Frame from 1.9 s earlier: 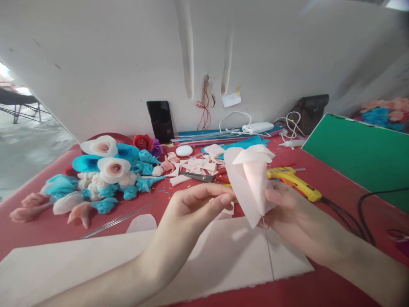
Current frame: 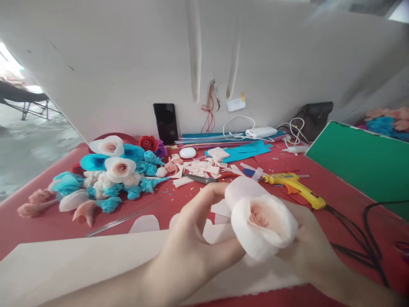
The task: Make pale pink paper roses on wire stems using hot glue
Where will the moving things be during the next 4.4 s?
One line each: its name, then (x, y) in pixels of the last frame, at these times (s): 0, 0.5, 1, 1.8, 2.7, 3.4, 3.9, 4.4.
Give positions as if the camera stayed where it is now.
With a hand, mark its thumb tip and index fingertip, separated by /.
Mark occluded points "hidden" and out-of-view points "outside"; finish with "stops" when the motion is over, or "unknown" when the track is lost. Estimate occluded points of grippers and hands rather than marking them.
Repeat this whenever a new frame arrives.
pale pink paper rose on wire stem: (259, 220) (270, 227) (252, 211) (238, 207) (233, 233) (235, 235) (255, 231) (254, 235)
left hand: (248, 242)/(244, 200) (234, 200)/(244, 213) (227, 222)/(246, 198) (243, 216)/(236, 166) (232, 234)/(257, 208) (232, 240)/(257, 221) (222, 235)/(257, 251) unknown
right hand: (242, 245)/(245, 228) (245, 236)/(261, 230) (247, 250)/(237, 225) (243, 229)/(239, 229) (254, 238)/(262, 250) (256, 220)/(253, 233) (258, 228)/(257, 237) (262, 250)/(253, 239)

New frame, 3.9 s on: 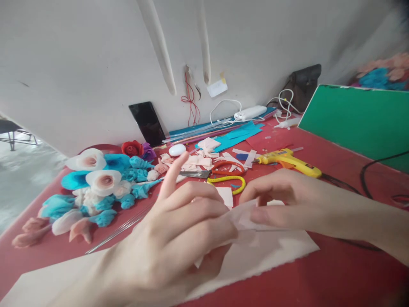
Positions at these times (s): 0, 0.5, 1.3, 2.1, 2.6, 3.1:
pale pink paper rose on wire stem: (240, 222) (243, 223) (228, 216) (231, 217) (251, 249) (243, 243)
right hand: (242, 218)/(245, 226) (252, 238)/(241, 229) (246, 224)/(247, 234) (244, 231)/(258, 230) (242, 226)/(242, 238) (239, 217)/(244, 237)

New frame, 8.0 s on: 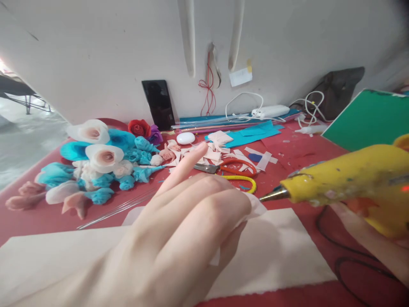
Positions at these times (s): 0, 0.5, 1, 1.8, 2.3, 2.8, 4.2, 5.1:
pale pink paper rose on wire stem: (249, 209) (222, 202) (224, 205) (235, 244) (262, 222) (274, 225) (238, 243) (253, 203)
yellow hot glue gun: hidden (318, 158) (325, 175) stops
left hand: (226, 216)/(243, 211) (228, 217)/(221, 195) (240, 214)/(229, 194) (242, 238)/(260, 234) (254, 239)/(262, 261) (240, 242)/(265, 246) (251, 254)/(259, 219) (260, 237)/(236, 147)

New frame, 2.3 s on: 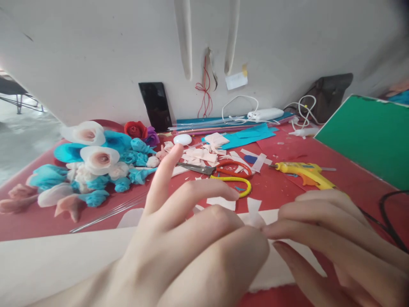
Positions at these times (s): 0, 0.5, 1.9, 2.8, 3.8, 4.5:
pale pink paper rose on wire stem: (252, 222) (264, 224) (231, 242) (244, 204) (240, 200) (241, 213)
left hand: (244, 238)/(250, 258) (232, 241)/(254, 245) (242, 253)/(250, 219) (251, 236)/(229, 150) (251, 238)/(251, 245) (263, 245)/(263, 238)
right hand: (286, 234)/(273, 243) (269, 226)/(265, 220) (273, 240)/(270, 253) (249, 229)/(240, 224) (261, 231)/(254, 237) (271, 233)/(275, 247)

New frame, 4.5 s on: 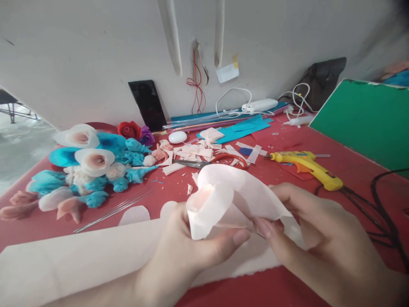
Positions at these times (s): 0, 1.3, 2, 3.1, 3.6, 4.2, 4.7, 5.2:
pale pink paper rose on wire stem: (231, 201) (211, 178) (210, 188) (213, 188) (204, 179) (194, 169) (200, 174) (213, 197)
left hand: (251, 229)/(252, 223) (229, 197)/(230, 200) (230, 205)/(226, 212) (236, 207)/(228, 226) unknown
right hand: (260, 217)/(263, 230) (265, 225)/(242, 206) (240, 220)/(235, 229) (243, 218)/(266, 249) (244, 220)/(254, 227) (266, 166)/(275, 180) (254, 170)/(288, 185) (233, 232)/(229, 237)

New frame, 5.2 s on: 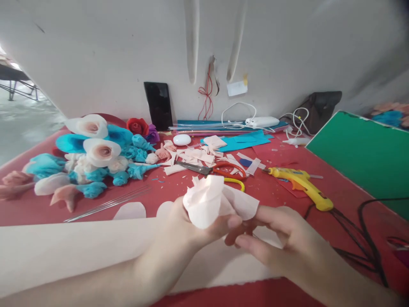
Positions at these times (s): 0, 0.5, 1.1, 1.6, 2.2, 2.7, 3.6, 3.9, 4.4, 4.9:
pale pink paper rose on wire stem: (216, 201) (220, 206) (224, 208) (229, 204) (233, 227) (229, 216) (269, 191) (266, 187) (258, 215) (245, 234)
left hand: (242, 210)/(233, 228) (243, 219)/(240, 236) (247, 227)/(241, 226) (238, 226)/(242, 227) (246, 248)/(240, 210) (244, 243)/(233, 198) unknown
right hand: (232, 237)/(226, 242) (230, 226)/(232, 259) (235, 231)/(237, 253) (235, 232)/(229, 255) (235, 237)/(242, 250) (233, 236)/(235, 250) (252, 213)/(236, 217) (255, 204)/(232, 218) unknown

